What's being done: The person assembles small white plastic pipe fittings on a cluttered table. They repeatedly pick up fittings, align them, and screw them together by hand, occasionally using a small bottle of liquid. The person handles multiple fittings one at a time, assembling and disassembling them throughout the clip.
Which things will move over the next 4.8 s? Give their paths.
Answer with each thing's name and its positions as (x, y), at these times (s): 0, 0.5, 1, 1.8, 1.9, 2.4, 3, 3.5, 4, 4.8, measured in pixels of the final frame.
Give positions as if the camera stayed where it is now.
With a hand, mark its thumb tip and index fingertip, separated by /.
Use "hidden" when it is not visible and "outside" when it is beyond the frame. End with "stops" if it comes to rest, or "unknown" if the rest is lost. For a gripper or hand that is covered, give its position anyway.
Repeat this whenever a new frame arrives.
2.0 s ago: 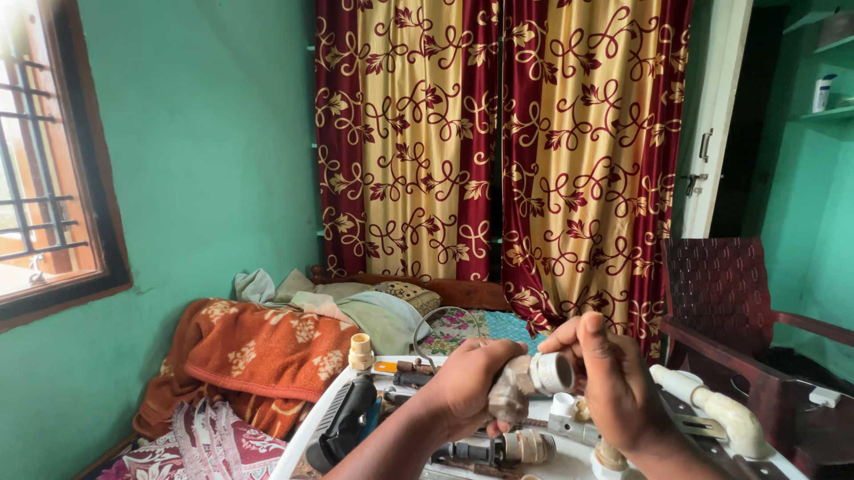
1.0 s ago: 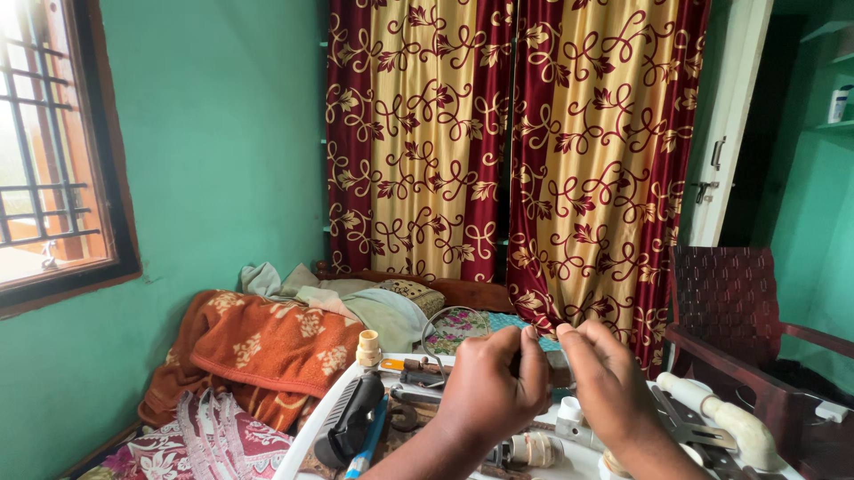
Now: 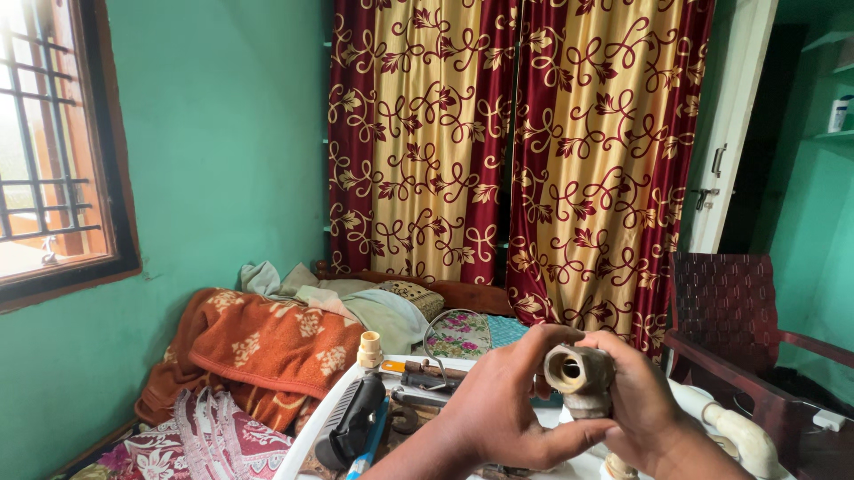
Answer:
metal tee valve fitting: (579, 377) (571, 359) (542, 340) (505, 350) (509, 350) (518, 352) (518, 329) (525, 333) (520, 339) (519, 339)
white plastic threaded plug: (574, 416) (574, 416) (574, 416) (574, 416) (574, 416) (570, 412) (606, 329) (586, 332) (578, 345) (574, 346)
left hand: (597, 434)/(574, 344) (593, 413)/(554, 345) (577, 383)/(533, 307) (487, 312)/(519, 351) (488, 320)/(522, 349) (503, 325)/(507, 327) (524, 322)/(482, 316) (521, 321)/(510, 319) (525, 329)/(507, 321) (521, 331)/(502, 322)
right hand: (590, 334)/(568, 346) (623, 303)/(588, 335) (647, 300)/(608, 315) (579, 405)/(571, 391) (581, 410)/(571, 389) (569, 413)/(563, 387) (619, 331)/(618, 325) (591, 351)/(576, 319) (579, 367)/(569, 332) (580, 365)/(572, 325)

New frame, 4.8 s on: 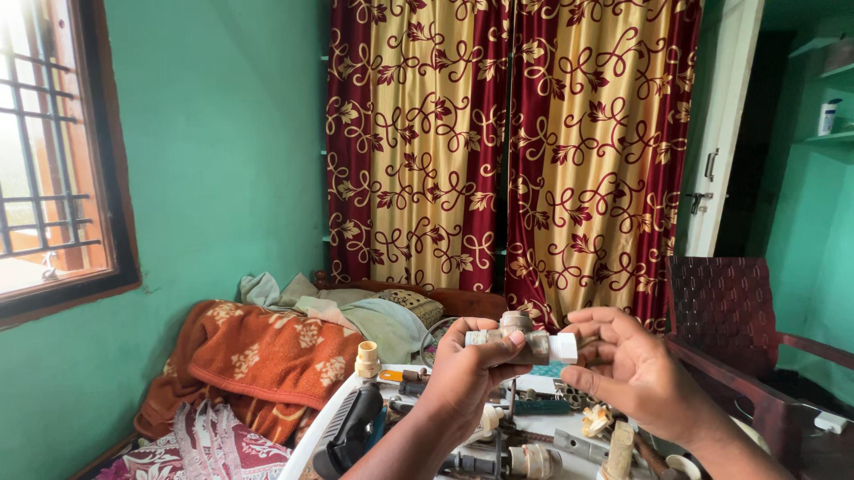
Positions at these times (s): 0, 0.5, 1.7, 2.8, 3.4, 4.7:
right hand: (575, 367)/(566, 328) (576, 347)/(571, 359) (564, 371)/(562, 339) (556, 377)/(554, 343) (577, 358)/(577, 350) (555, 376)/(561, 337)

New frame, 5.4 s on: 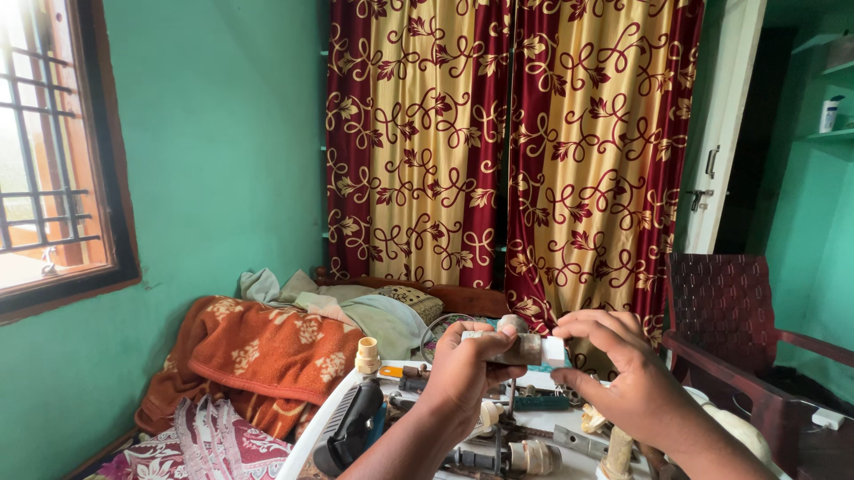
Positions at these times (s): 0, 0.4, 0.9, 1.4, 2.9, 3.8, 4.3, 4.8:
right hand: (555, 379)/(560, 330) (553, 377)/(558, 332) (554, 380)/(558, 335) (554, 380)/(559, 331) (556, 378)/(559, 338) (555, 377)/(558, 335) (555, 362)/(559, 341) (554, 375)/(553, 331)

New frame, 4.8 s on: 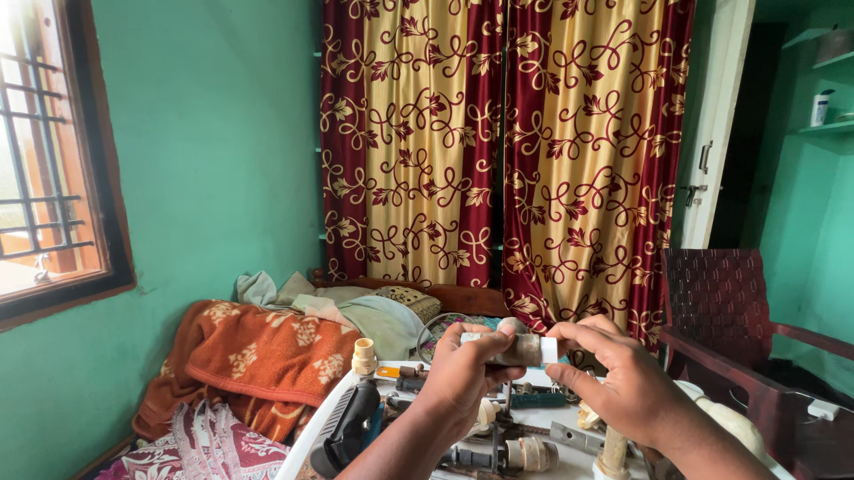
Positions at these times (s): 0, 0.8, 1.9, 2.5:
left hand: (504, 329)/(492, 332) (503, 320)/(498, 324) (521, 343)/(497, 320) (510, 315)/(510, 348)
right hand: (551, 372)/(550, 329) (547, 366)/(550, 323) (555, 343)/(551, 334) (550, 353)/(547, 341)

